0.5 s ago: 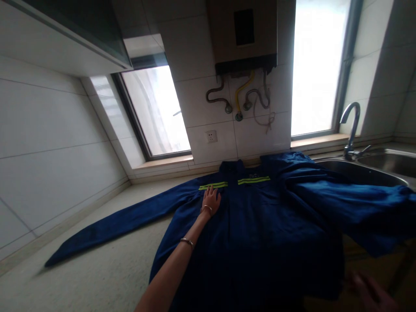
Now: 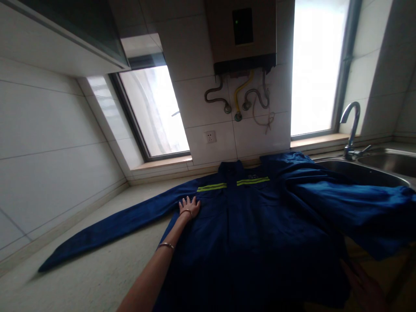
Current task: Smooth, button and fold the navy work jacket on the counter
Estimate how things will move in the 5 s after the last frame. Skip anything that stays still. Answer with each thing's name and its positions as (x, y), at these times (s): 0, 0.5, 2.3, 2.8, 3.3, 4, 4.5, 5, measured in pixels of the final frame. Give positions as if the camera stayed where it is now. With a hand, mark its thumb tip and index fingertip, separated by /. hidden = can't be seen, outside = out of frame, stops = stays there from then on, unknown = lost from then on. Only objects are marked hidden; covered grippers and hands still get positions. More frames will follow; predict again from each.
left hand: (200, 201)/(195, 197) (211, 198)/(208, 193) unknown

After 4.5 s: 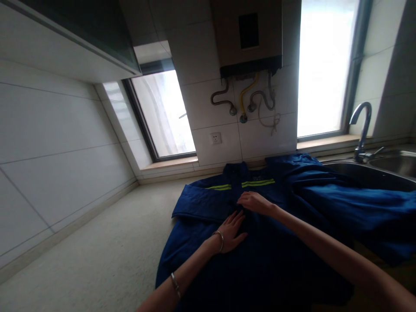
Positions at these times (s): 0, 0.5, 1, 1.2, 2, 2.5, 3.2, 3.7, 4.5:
left hand: (247, 235)/(246, 216) (247, 235)/(246, 217) (246, 236)/(246, 218) (246, 236)/(246, 218) (244, 205)/(248, 201) (244, 208)/(248, 203) (249, 207)/(251, 197) (251, 209)/(252, 204) (179, 164)/(177, 171)
right hand: (243, 205)/(237, 205) (248, 210)/(242, 210) (252, 213)/(243, 214) (252, 214)/(243, 214) unknown

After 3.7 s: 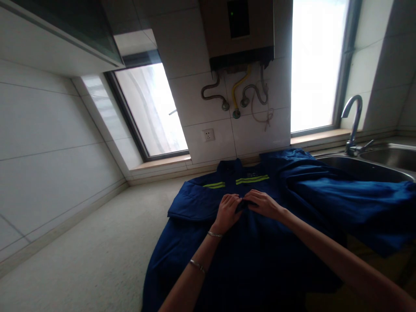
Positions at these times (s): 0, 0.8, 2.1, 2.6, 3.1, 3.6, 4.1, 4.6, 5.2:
left hand: (243, 208)/(245, 202) (165, 163)/(164, 171) (174, 221)/(175, 211) (176, 222)/(175, 212) (176, 222)/(175, 213) (174, 223)/(174, 213) (198, 244)/(205, 228) (180, 204)/(182, 201) (222, 193)/(222, 200)
right hand: (248, 206)/(242, 202) (257, 190)/(251, 181) (327, 163)/(335, 163) (349, 167)/(343, 175) (324, 145)/(329, 142) (270, 231)/(249, 228) (284, 194)/(274, 182) (298, 183)/(291, 178) (225, 251)/(215, 235)

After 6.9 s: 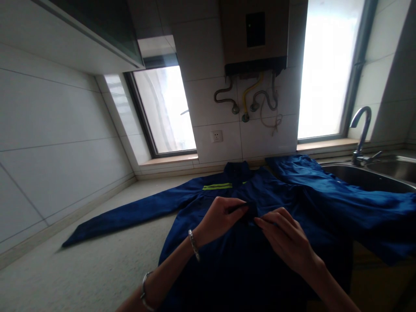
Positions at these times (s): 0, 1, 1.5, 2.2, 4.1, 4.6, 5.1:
navy work jacket with yellow stripes: (243, 228) (243, 229) (243, 229) (244, 228) hidden (242, 218) (241, 219)
left hand: (250, 209)/(252, 217) (255, 228)/(261, 218) (252, 221)/(257, 214) (251, 225)/(255, 222) (161, 208)/(158, 203) (187, 194)/(185, 190) (221, 194)/(219, 189)
right hand: (264, 226)/(254, 223) (269, 223)/(262, 224) (267, 219)/(257, 212) (265, 221)/(255, 219) unknown

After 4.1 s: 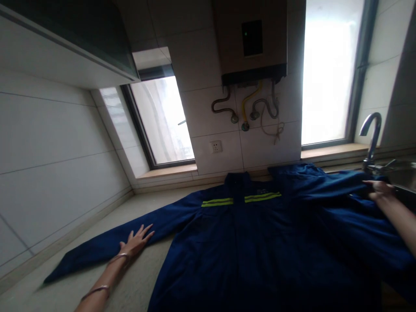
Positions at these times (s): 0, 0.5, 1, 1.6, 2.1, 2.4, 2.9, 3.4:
navy work jacket with yellow stripes: hidden (245, 241) (245, 243) (245, 246) (246, 251) stops
left hand: (156, 232)/(154, 225) (185, 214)/(183, 208) (222, 213)/(220, 206) (222, 210)/(215, 203) (221, 209)/(217, 193) (220, 204)/(221, 198) stops

